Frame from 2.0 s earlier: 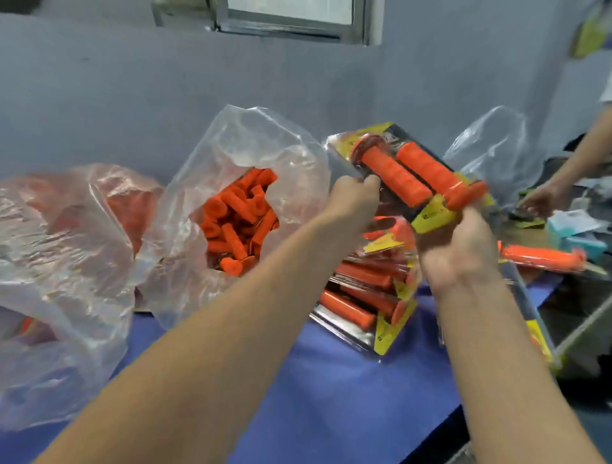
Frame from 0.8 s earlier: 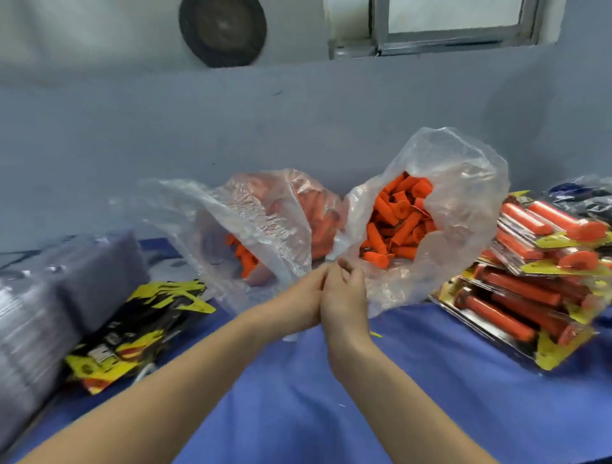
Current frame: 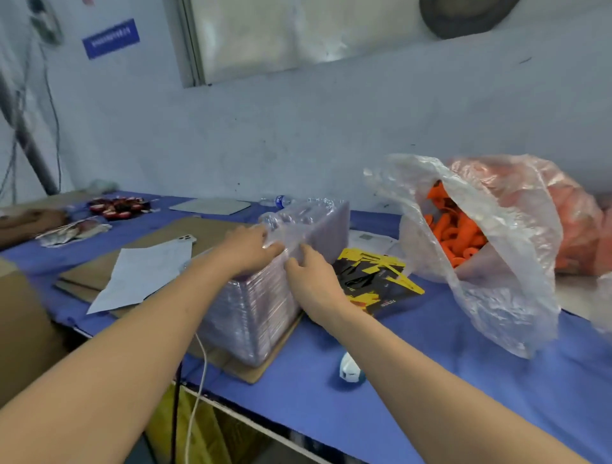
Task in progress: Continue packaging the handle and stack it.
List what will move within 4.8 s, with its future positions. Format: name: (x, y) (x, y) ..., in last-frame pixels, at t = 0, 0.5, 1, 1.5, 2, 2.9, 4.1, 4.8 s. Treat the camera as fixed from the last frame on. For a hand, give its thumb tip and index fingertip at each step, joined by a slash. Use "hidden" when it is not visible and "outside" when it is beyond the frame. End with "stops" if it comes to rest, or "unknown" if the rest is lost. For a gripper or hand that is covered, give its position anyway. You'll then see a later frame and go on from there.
clear plastic clamshell: hidden hidden hidden (267, 223) (323, 150) outside (273, 219) (275, 221)
clear plastic clamshell: hidden hidden hidden (267, 221) (318, 148) (407, 272) (271, 216) (273, 218)
left hand: (279, 242)/(264, 230) (263, 241)/(252, 254) (262, 238)/(250, 246) (261, 223)/(253, 233) (275, 155)/(282, 182) (376, 224)/(389, 224) (251, 246)/(254, 241) (278, 248)/(275, 234)
right hand: (292, 262)/(288, 258) (269, 282)/(281, 250) (270, 286)/(282, 247) (277, 287)/(281, 253) (331, 165)/(327, 178) (559, 205)/(552, 207) (285, 225)/(277, 233) (275, 255)/(265, 254)

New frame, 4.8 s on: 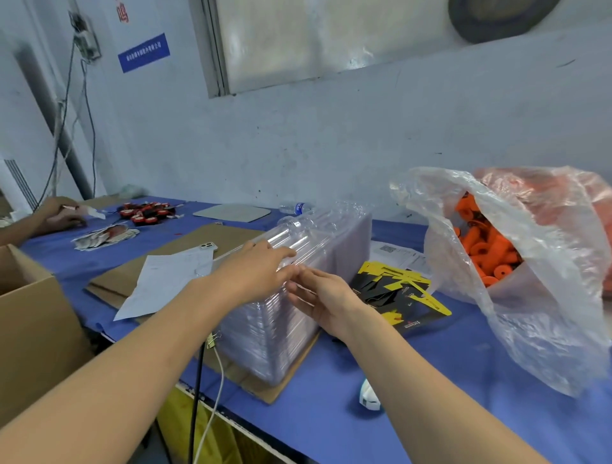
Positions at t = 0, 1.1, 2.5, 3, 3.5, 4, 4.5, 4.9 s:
clear plastic clamshell: (296, 237) (297, 237) (300, 236) (299, 233) (274, 116) (426, 155) outside outside
clear plastic clamshell: (295, 234) (295, 235) (298, 235) (298, 231) (270, 113) (303, 243) outside outside
left hand: (299, 265)/(296, 249) (298, 265)/(297, 248) (297, 263)/(286, 257) (288, 249)/(282, 241) (179, 100)/(183, 77) (258, 155)/(267, 165) (491, 332)/(492, 349) (502, 346)/(496, 362)
right hand: (296, 272)/(286, 271) (294, 267)/(285, 267) (293, 267)/(285, 271) (293, 269)/(287, 275) (289, 264)/(288, 279) (508, 157)/(487, 171) outside outside

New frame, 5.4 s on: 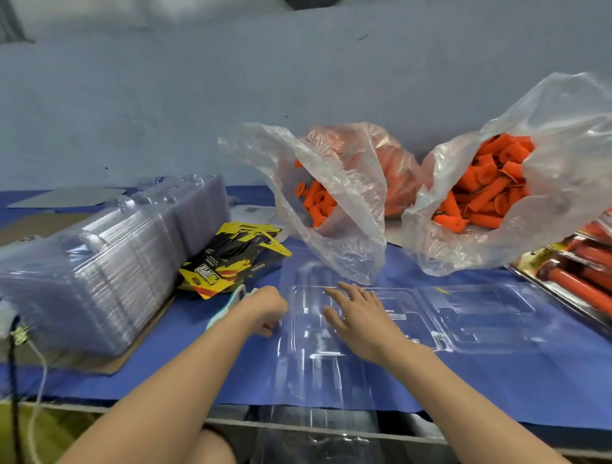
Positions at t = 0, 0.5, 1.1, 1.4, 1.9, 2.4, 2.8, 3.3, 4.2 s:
clear plastic clamshell: (320, 373) (199, 166) (124, 210) (140, 206) stops
black and yellow backing card: hidden hidden hidden hidden hidden (230, 246) (261, 220) (365, 275) (351, 284)
left hand: (281, 307)/(279, 312) (184, 124)/(186, 135) (127, 177)/(122, 185) (96, 147)/(93, 150) (249, 243)/(242, 236) (228, 265)/(233, 260) (228, 187)/(225, 200) (309, 252)/(311, 247) (299, 261)/(304, 266)
right hand: (326, 305)/(325, 285) (303, 268)/(304, 245) (121, 220)/(131, 199) (121, 210)/(126, 194) (277, 196)/(266, 186) (364, 252)/(349, 238) (369, 210)/(367, 193) (424, 247)/(410, 250) (411, 250)/(395, 254)

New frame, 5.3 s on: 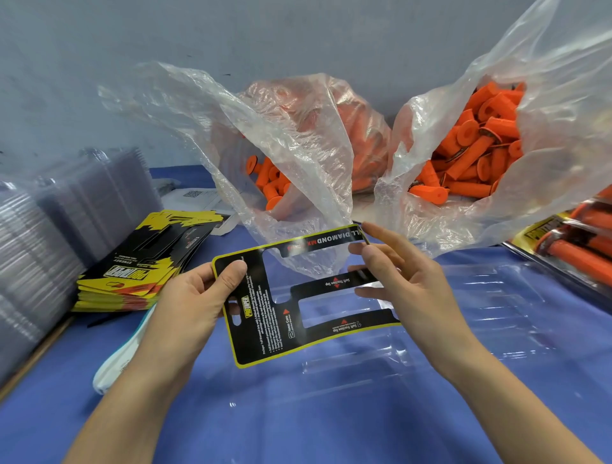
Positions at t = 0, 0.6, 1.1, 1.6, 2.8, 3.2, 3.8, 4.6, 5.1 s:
black and yellow backing card: (306, 295) (279, 295) (282, 290) (281, 301) (328, 278) (330, 290) (343, 304) (332, 341) (322, 333)
black and yellow backing card: hidden (283, 293) (285, 287) (285, 299) hidden (95, 153) (163, 262) stops
left hand: (241, 264)/(254, 267) (316, 264)/(321, 227) (316, 269)/(319, 227) (316, 265)/(316, 251) unknown
right hand: (371, 252)/(360, 222) (324, 265)/(317, 236) (335, 262)/(321, 234) (332, 271)/(311, 245) (389, 243)/(383, 269) (392, 237)/(391, 265) (398, 241)/(390, 264) (374, 289)/(360, 281) (339, 324)/(332, 288)

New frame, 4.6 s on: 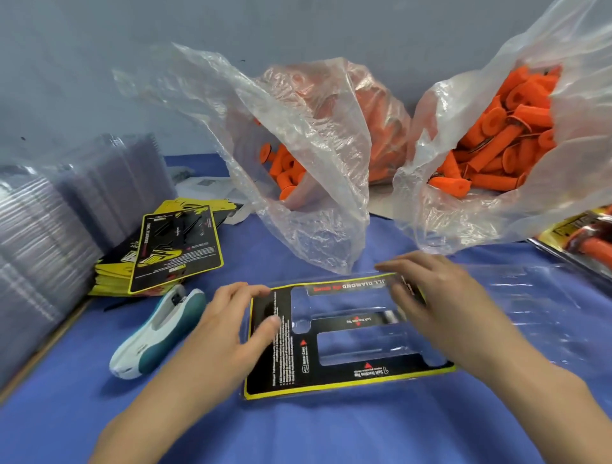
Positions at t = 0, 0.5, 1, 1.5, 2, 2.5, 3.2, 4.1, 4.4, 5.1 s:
black and yellow backing card: (346, 335) (340, 326) (343, 324) (342, 317) stops
left hand: (277, 317)/(275, 294) (315, 359)/(307, 290) (309, 359)/(297, 287) (298, 339)/(290, 283) (292, 326)/(287, 278) (286, 333)/(276, 279) (320, 341)/(310, 274) (324, 329)/(323, 278) (334, 321)/(327, 270) (294, 312)/(293, 270)
right hand: (391, 283)/(376, 274) (354, 318)/(347, 280) (376, 340)/(368, 270) (418, 306)/(396, 287) (424, 309)/(401, 295) (415, 325)/(397, 292) (340, 323)/(341, 258) (338, 321)/(343, 268) (341, 320)/(345, 266) (368, 286)/(356, 248)

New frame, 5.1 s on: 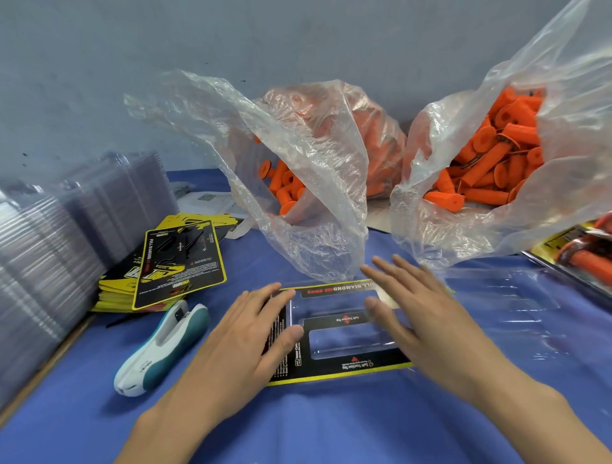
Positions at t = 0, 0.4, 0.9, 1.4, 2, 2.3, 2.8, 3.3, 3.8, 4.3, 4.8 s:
orange rubber handle grip: (444, 201) (444, 201) (444, 201) (444, 201) (444, 201) (457, 198) (454, 183) (431, 227) (377, 264) (369, 265) (361, 255)
left hand: (298, 327)/(296, 285) (310, 337)/(310, 288) (292, 319)/(293, 293) (281, 310)/(281, 281) (427, 231)/(433, 215) (483, 209)/(482, 195) (468, 176)/(461, 162) (412, 258)/(409, 247) (374, 271)/(372, 247) (361, 268)/(350, 255) (322, 254)/(306, 232)
right hand: (369, 301)/(357, 263) (416, 301)/(403, 276) (415, 303)/(403, 281) (415, 292)/(407, 268) (483, 235)/(465, 219) (509, 229)/(490, 215) (530, 227)/(512, 209) (436, 226)/(435, 208) (363, 276)/(356, 243) (351, 283)/(350, 249) (390, 268)/(387, 237)

